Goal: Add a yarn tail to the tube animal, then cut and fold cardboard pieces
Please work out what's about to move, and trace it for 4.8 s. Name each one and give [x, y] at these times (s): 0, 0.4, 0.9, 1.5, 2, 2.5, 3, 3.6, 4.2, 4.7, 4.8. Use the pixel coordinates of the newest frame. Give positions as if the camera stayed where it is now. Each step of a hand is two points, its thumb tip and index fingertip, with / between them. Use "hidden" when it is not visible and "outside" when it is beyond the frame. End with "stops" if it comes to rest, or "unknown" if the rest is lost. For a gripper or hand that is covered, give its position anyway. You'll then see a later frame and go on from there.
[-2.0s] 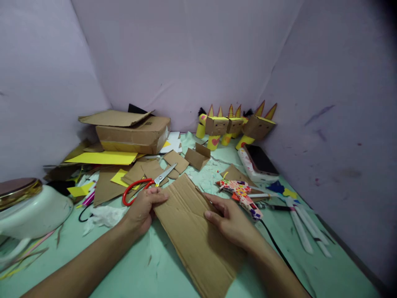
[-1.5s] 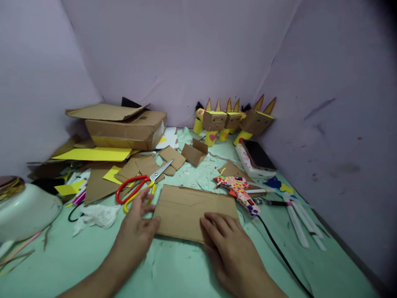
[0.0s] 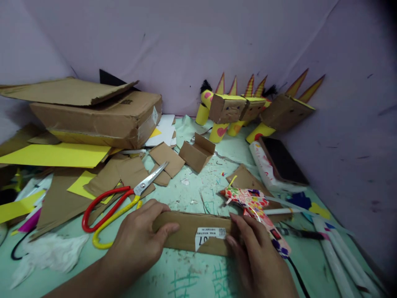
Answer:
large creased cardboard sheet: [195, 233] [197, 258] [200, 267] [201, 285] [207, 288] [186, 264] [190, 268] [187, 274] [185, 261] [187, 247] [187, 246]
left hand: [172, 219]/[170, 216] [170, 238]/[163, 246] [166, 262]/[171, 257] [166, 289]/[190, 253] [173, 279]/[189, 256] [167, 234]/[192, 227] outside/[199, 278] outside outside [164, 285]/outside [164, 288]/outside
right hand: [233, 236]/[229, 217] [239, 259]/[232, 236] [242, 265]/[231, 242] [233, 289]/[208, 257] outside/[219, 273] outside/[204, 236] [216, 286]/[201, 272] outside outside [211, 287]/[214, 289] [211, 294]/[211, 288]

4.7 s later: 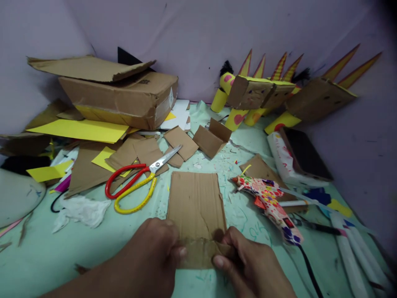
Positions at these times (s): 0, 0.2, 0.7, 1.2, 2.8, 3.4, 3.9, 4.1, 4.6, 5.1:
large creased cardboard sheet: [197, 222] [197, 221] [195, 224] [197, 223] [195, 215] [177, 221] [195, 232] [196, 229] [196, 227] [197, 208]
right hand: [218, 257]/[221, 259] [218, 263]/[217, 258] [216, 263]/[208, 271] [224, 262]/[207, 263] [213, 255]/[209, 251] [259, 280]/[245, 248] [216, 292]/[192, 266] [215, 290]/[193, 261] [220, 271]/[201, 253] [212, 231]/[215, 234]

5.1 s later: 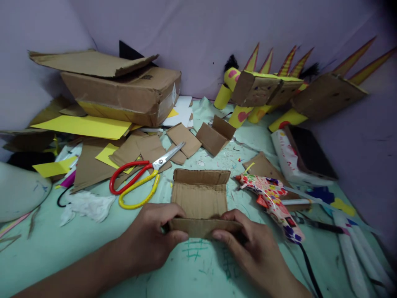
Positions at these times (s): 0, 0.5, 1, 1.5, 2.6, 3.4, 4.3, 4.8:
large creased cardboard sheet: [200, 204] [200, 207] [198, 212] [212, 212] [207, 217] [206, 239] [214, 256] [203, 268]
left hand: [184, 227]/[181, 229] [183, 241]/[186, 242] [194, 174]/[197, 157] [205, 238]/[204, 184] [203, 227]/[208, 187] [190, 180]/[189, 180] [178, 182]/[174, 173] [183, 195]/[175, 197]
right hand: [215, 227]/[218, 230] [219, 241]/[221, 243] [212, 242]/[222, 214] [210, 230]/[235, 176] [226, 208]/[229, 178] outside/[211, 249] outside/[220, 239] outside/[212, 255]

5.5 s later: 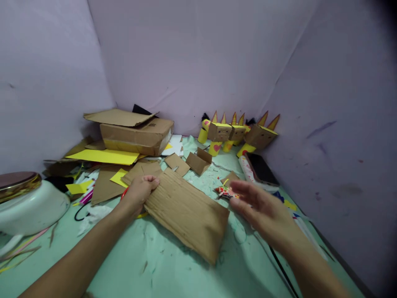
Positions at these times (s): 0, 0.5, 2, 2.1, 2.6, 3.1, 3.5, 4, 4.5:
large creased cardboard sheet: [185, 213] hidden [176, 209] [176, 209] [154, 171] [190, 229] [191, 237] [192, 245] [196, 252]
small folded cardboard piece: [199, 161] [194, 159] [198, 181] [199, 179] hidden hidden hidden hidden hidden
right hand: [227, 197]/[226, 185] [197, 164]/[196, 161] [184, 200]/[183, 184] [190, 193]/[191, 178] [197, 164]/[197, 145] [223, 214]/[221, 204] [229, 218]/[221, 208] [231, 216]/[227, 204] [229, 217]/[229, 194]

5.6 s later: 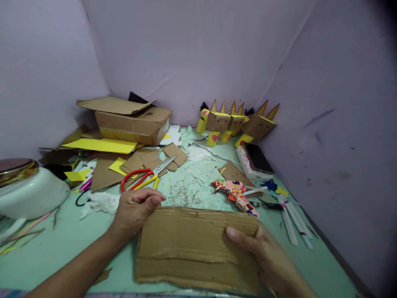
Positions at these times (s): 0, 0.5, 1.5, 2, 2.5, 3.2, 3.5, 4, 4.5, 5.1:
large creased cardboard sheet: [197, 248] [193, 217] [188, 217] [191, 215] [158, 171] [151, 170] [148, 169] [140, 169] [145, 175] [202, 186]
floral patterned glue gun: [234, 193] [234, 193] [234, 193] [234, 193] [234, 193] [235, 192] [235, 186] [210, 145] [207, 153] [199, 150]
left hand: [163, 199]/[163, 199] [169, 209]/[174, 192] [169, 205]/[163, 182] [170, 203]/[169, 187] [145, 179]/[141, 161] unknown
right hand: [229, 228]/[219, 216] [217, 200]/[213, 195] [221, 227]/[207, 201] [220, 213]/[213, 198] [268, 201]/[237, 182] [250, 214]/[252, 204] [249, 201]/[250, 202] [219, 156]/[218, 155] [212, 165]/[213, 159] [210, 178]/[207, 174]

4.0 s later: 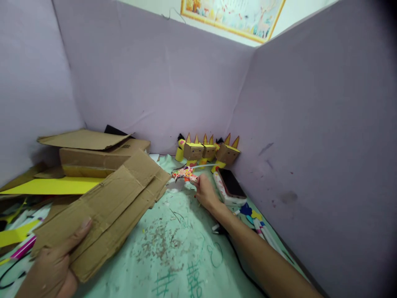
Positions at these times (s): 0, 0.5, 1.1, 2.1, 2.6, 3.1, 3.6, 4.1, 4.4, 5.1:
large creased cardboard sheet: [109, 214] [114, 221] [181, 225] [178, 232] [179, 235] [179, 236] [179, 235] [185, 229] [187, 225] [177, 239]
floral patterned glue gun: [188, 175] [185, 184] [174, 185] stops
left hand: [98, 221]/[89, 206] [111, 222]/[93, 208] [167, 224]/[160, 214] [175, 245]/[174, 236] [176, 247]/[178, 240] [174, 246]/[177, 236] [174, 246]/[177, 237] [175, 247]/[175, 244] [175, 246]/[172, 246] [168, 230]/[172, 235]
right hand: [198, 185]/[196, 185] [190, 197]/[191, 190] [188, 215]/[185, 209] [183, 221]/[178, 215] [185, 222]/[178, 217] [184, 219]/[178, 214] [188, 213]/[177, 215] [194, 208]/[185, 210] [194, 208]/[186, 209] [182, 219]/[176, 215]

